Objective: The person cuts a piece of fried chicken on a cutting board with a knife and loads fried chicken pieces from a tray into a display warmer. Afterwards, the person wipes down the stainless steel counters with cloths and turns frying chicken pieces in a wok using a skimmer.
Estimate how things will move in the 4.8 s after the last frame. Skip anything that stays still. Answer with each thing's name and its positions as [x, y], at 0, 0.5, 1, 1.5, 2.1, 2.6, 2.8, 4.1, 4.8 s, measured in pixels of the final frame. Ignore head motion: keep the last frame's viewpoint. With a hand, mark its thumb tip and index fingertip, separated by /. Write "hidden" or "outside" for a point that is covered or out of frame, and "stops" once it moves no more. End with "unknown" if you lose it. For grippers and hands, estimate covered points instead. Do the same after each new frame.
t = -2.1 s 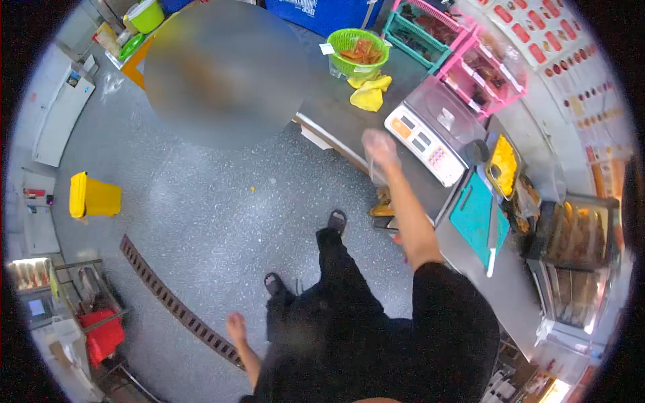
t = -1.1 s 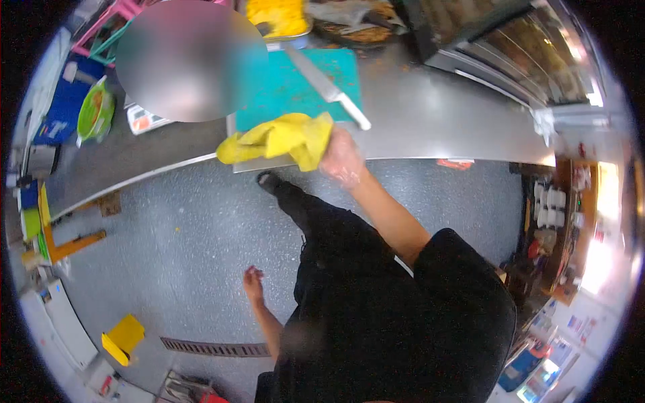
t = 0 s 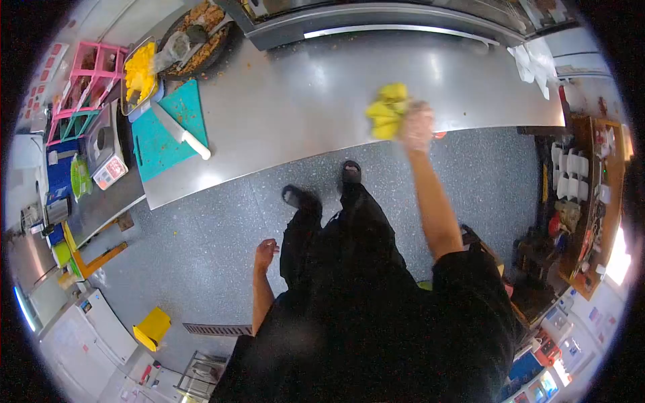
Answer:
yellow cloth: [387, 111] [239, 89] [381, 50] [462, 48] [499, 51] [550, 111] [527, 84] [173, 110] [168, 239]
left hand: [273, 242]/[275, 239] [264, 260]/[267, 260] [264, 240]/[268, 239] [329, 185]/[330, 188] [347, 162]/[347, 165] [352, 178]/[344, 181] [341, 191]/[340, 193] [215, 279]/[218, 278] [171, 280]/[176, 282]
right hand: [408, 113]/[413, 102] [241, 111]/[242, 102] [373, 57]/[380, 52] [448, 64]/[450, 66] [489, 65]/[490, 63] [550, 115]/[550, 114] [510, 96]/[513, 92] [203, 116]/[197, 107] [193, 222]/[200, 217]

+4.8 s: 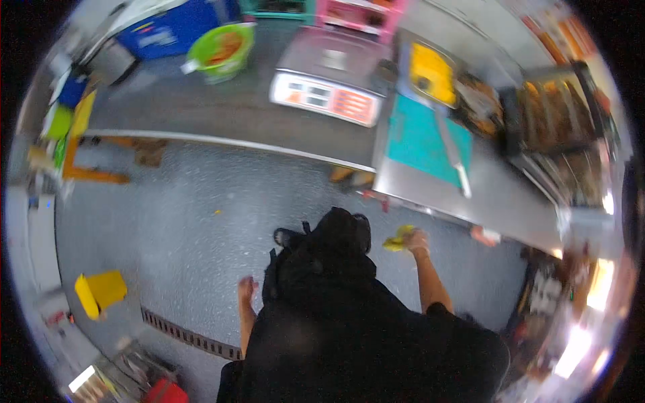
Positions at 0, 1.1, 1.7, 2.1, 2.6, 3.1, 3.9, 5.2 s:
yellow cloth: [398, 240] [114, 131] hidden hidden hidden hidden hidden hidden
clear plastic glove: hidden [93, 222] [88, 310] [89, 330] [92, 326] [93, 323] [95, 347] hidden
left hand: [251, 276]/[254, 280] [83, 226]/[86, 229] [90, 311]/[93, 312] [88, 342]/[92, 342] [104, 356]/[106, 357] [107, 368]/[109, 368] [132, 354]/[133, 354] [164, 401]/[164, 399]
right hand: [401, 234]/[407, 233] [107, 187]/[109, 187] [90, 306]/[90, 306] [89, 317]/[90, 317] [96, 279]/[97, 277] [90, 320]/[90, 318] [92, 343]/[94, 344] [130, 382]/[131, 381]

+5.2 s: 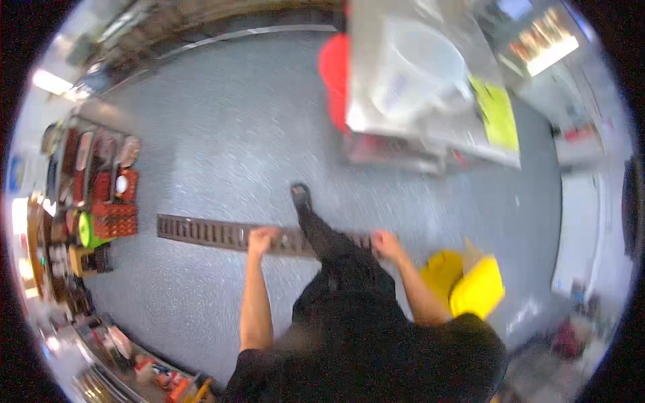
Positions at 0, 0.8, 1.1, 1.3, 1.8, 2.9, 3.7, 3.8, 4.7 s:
left hand: [270, 233]/[274, 232] [193, 175]/[196, 178] [150, 97]/[151, 102] [145, 66]/[147, 70] [173, 72]/[175, 76] [198, 37]/[198, 40] [242, 10]/[242, 14] [244, 9]/[243, 13] [247, 7]/[247, 10]
right hand: [371, 239]/[371, 237] [189, 60]/[191, 61] [194, 9]/[194, 14] outside outside outside outside outside outside

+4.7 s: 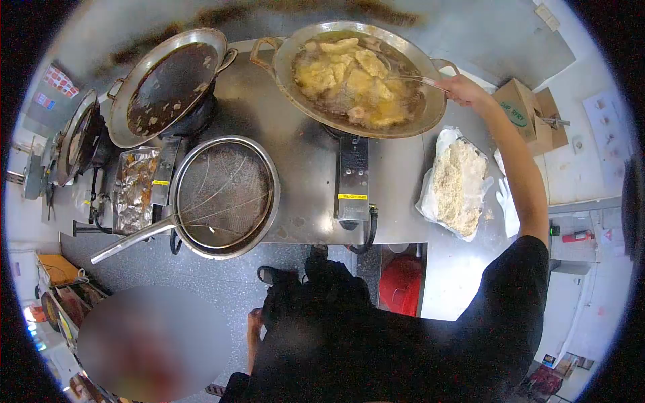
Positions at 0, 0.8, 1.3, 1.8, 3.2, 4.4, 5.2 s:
small wire skimmer: [401, 79] [371, 54] [396, 51] [412, 94] [411, 79] [401, 102] [383, 81]
left hand: [263, 308]/[263, 307] [247, 305]/[248, 303] [242, 307]/[243, 305] [256, 297]/[257, 298] [244, 298]/[245, 298] [257, 300]/[257, 299] [250, 298]/[252, 298]
right hand: [435, 82]/[443, 93] [398, 88]/[399, 82] [451, 103]/[451, 90] [435, 97]/[441, 105] [477, 119]/[476, 142] [433, 98]/[446, 100] [446, 98]/[446, 93]

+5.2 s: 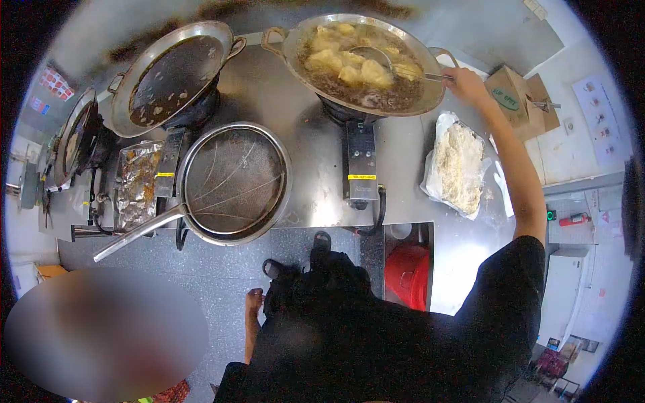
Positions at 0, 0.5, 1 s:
small wire skimmer: [387, 66] [380, 80] [390, 64]
left hand: [260, 290]/[262, 289] [238, 298]/[239, 299] [211, 304]/[214, 304]
right hand: [445, 80]/[445, 76] [462, 113]/[454, 105] [445, 100]/[455, 96]

